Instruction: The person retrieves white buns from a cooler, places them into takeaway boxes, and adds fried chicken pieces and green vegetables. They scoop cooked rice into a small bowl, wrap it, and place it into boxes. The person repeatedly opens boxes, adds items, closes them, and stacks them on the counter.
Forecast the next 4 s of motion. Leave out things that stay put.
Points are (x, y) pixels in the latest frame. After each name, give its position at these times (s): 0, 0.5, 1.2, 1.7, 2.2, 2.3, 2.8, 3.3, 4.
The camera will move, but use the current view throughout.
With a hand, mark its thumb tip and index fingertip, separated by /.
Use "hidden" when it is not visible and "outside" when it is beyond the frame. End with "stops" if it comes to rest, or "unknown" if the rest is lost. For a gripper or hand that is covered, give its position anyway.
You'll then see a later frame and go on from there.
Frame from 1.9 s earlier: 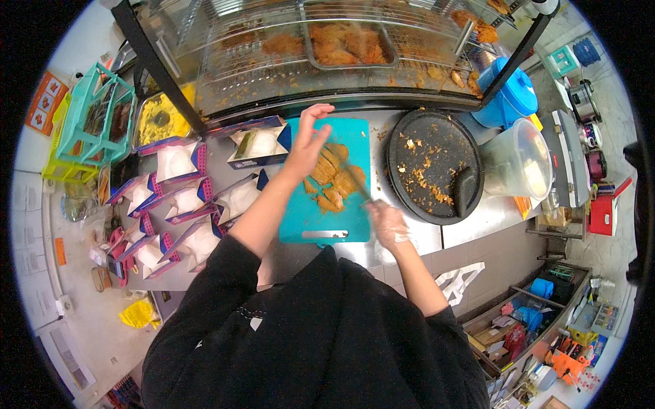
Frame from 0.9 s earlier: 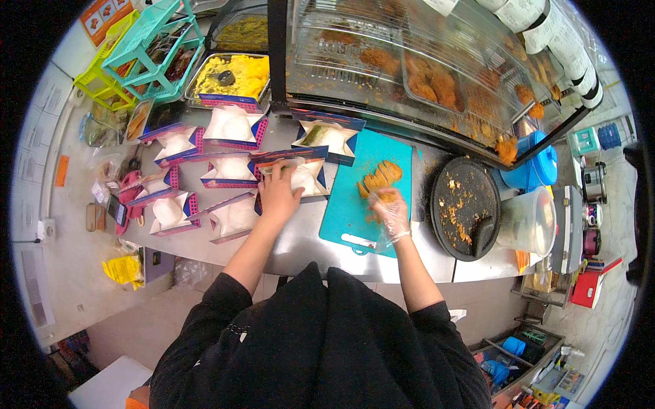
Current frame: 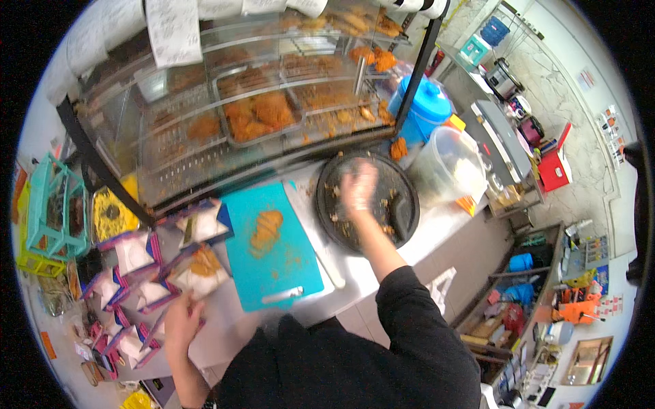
sliced fried chicken portion: (266, 232) (266, 232) (266, 232) (266, 232) (266, 232) (260, 234) (237, 218) (223, 218) (205, 228)
fried chicken piece: (398, 149) (401, 143) (371, 58) (373, 69) stops
left hand: (201, 306)/(191, 290) (268, 291)/(259, 279) (289, 282)/(275, 268) (289, 295)/(276, 282) (188, 261)/(183, 258) (182, 240)/(180, 238) (207, 238)/(211, 211) (197, 229)/(199, 214) (170, 288)/(167, 274)
right hand: (347, 172)/(359, 163) (392, 138)/(403, 142) (345, 73)/(368, 49) (394, 71)/(424, 66) (268, 230)/(266, 196) (257, 252)/(255, 216) (232, 228)/(229, 209) (218, 223)/(223, 203) (201, 278)/(200, 277)

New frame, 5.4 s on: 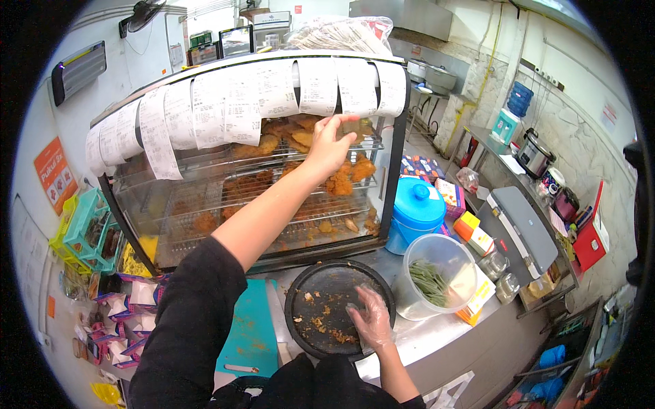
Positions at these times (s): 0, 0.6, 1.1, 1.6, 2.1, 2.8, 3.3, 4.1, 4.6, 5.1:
sliced fried chicken portion: (188, 321) (188, 321) (188, 321) (188, 321) (188, 321) (188, 321) (188, 321) (201, 324) (237, 367) outside
sliced fried chicken portion: (189, 296) (189, 296) (189, 296) (189, 296) (189, 296) (189, 296) (189, 296) (209, 294) (208, 300) outside
dark blue takeaway box: hidden (181, 324) (181, 324) (181, 324) (181, 324) (181, 324) (181, 324) (194, 325) (227, 356) outside
dark blue takeaway box: (196, 292) (196, 292) (196, 292) (196, 292) (196, 292) (196, 292) (196, 292) (206, 287) (210, 286) (185, 407)
paper order receipt: (357, 88) (197, 298) (66, 327) (64, 336) (60, 314) (78, 286) (97, 288) hidden hidden hidden
dark sauce packet: hidden hidden hidden hidden (111, 233) (186, 292) (186, 287) (195, 286) (197, 281) hidden
dark sauce packet: hidden hidden hidden hidden hidden hidden (178, 324) (185, 324) (220, 341) hidden
left hand: (351, 134)/(352, 119) (206, 318)/(217, 295) (75, 339)/(65, 325) (73, 352)/(65, 341) (63, 326)/(57, 315) (79, 303)/(76, 280) (106, 296)/(102, 276) (195, 289)/(190, 288) (193, 281)/(203, 280) (145, 374)/(171, 385)
right hand: (350, 311)/(359, 289) (321, 302)/(322, 282) (111, 249)/(113, 243) (122, 208)/(123, 207) (113, 235)/(117, 231) (189, 286)/(195, 283) (179, 323)/(182, 316) (217, 336)/(222, 331) (245, 381)/(255, 375) outside

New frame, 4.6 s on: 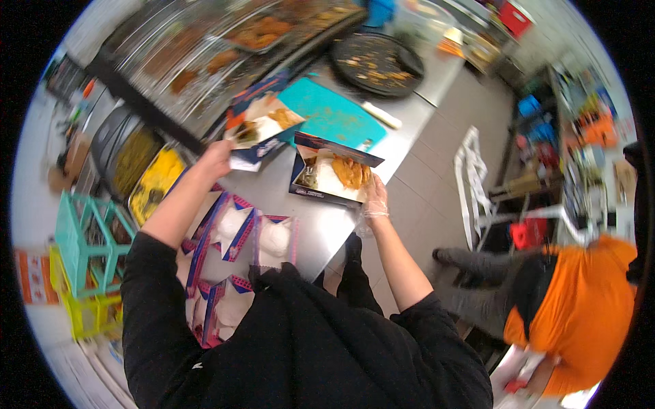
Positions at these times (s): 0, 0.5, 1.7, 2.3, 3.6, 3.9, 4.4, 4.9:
sliced fried chicken portion: (350, 172) (429, 332) hidden hidden hidden hidden hidden hidden
sliced fried chicken portion: (283, 118) (402, 236) hidden hidden hidden hidden hidden hidden
dark blue takeaway box: (333, 172) (417, 328) hidden hidden hidden hidden hidden hidden
dark blue takeaway box: (262, 124) (385, 220) hidden hidden hidden hidden hidden hidden
paper order receipt: hidden hidden hidden outside outside outside outside (161, 361)
left hand: (238, 142)/(245, 137) (325, 226)/(355, 205) (462, 378)/(457, 373) (359, 134)/(343, 123) outside outside outside (169, 341)/(168, 349)
right hand: (366, 181)/(366, 172) (437, 338)/(437, 325) (459, 388)/(464, 388) (453, 183)/(456, 175) (484, 5)/(481, 3) outside (355, 27)/(348, 19) (200, 198)/(191, 194)

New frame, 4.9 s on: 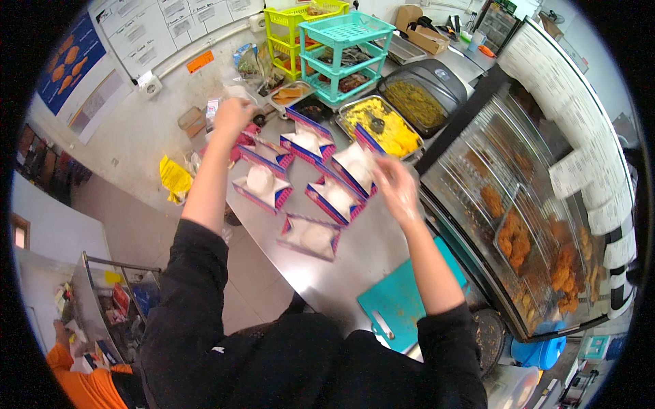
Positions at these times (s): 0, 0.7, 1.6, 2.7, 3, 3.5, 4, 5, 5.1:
paper order receipt: (237, 97) hidden (362, 240) hidden hidden hidden hidden hidden hidden
pink takeaway box: (308, 139) (305, 141) (415, 249) hidden hidden hidden hidden hidden hidden
left hand: (253, 111)/(247, 107) (288, 128)/(288, 127) (385, 229)/(377, 226) outside unknown
right hand: (373, 174)/(378, 165) (321, 155)/(333, 155) (422, 273)/(421, 282) outside unknown

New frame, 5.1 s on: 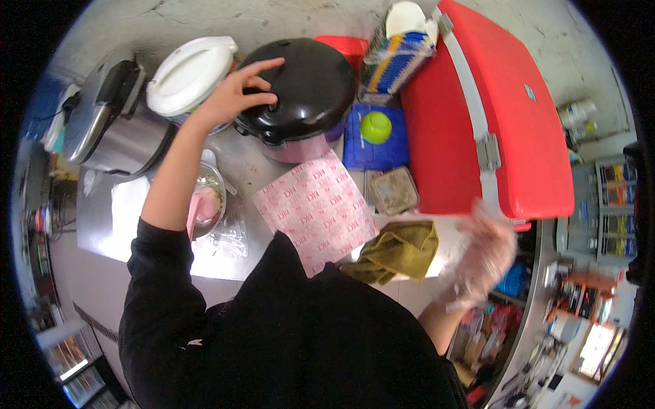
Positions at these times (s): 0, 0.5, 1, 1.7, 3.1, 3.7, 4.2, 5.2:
black rice cooker lid: (297, 86) (297, 20) outside stops
small green bowl: (376, 127) (376, 127) (367, 126) (255, 247) (267, 174) (263, 176) (266, 176) (249, 171)
white rice paddle: (216, 169) (216, 169) (216, 169) (209, 160) (295, 112) (285, 101) (289, 90) (285, 64)
left hand: (271, 101)/(280, 63) outside outside (268, 253)/(250, 220) (278, 197)/(259, 136) (273, 198)/(257, 139) (277, 198)/(258, 140) (265, 188)/(242, 132)
right hand: (497, 252)/(485, 226) (394, 213)/(392, 209) (363, 138)/(371, 116) (236, 169)/(231, 164) (322, 124)/(325, 116) (307, 92)/(310, 91) (313, 83)/(318, 81) (312, 73)/(316, 71)

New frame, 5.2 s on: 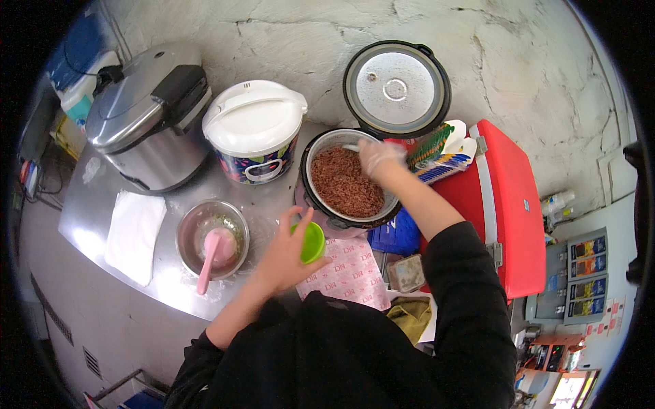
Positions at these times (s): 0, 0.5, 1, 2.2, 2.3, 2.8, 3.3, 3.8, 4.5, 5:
black rice cooker lid: (395, 89) (395, 89) (395, 89) (395, 89) (395, 89) (395, 89) (395, 89) (395, 89) (394, 89) (362, 182)
small green bowl: (310, 241) (320, 204) (327, 177) (344, 181) (347, 177) (348, 162) (351, 167) (354, 166) (319, 188) (301, 249)
white rice paddle: (353, 148) (360, 173) (341, 180) (359, 185) (357, 177) (357, 165) (354, 162) (364, 152) (410, 229) (410, 229)
left hand: (321, 259)/(312, 204) (320, 178)/(344, 136) (317, 194)/(325, 165) (343, 198)/(338, 176) (339, 197)/(340, 172) (353, 184)/(348, 151) (356, 189)/(345, 155) (355, 187)/(347, 152) (326, 224)/(304, 141) (322, 287)/(297, 223)
right hand: (368, 161)/(369, 158) (372, 186)/(375, 184) (357, 186)/(361, 188) (364, 201)/(367, 200) (368, 200)/(371, 201) (373, 182)/(366, 178) (370, 180)/(363, 178) (383, 170)/(378, 163) (440, 71)/(456, 56) (362, 252)/(369, 232)

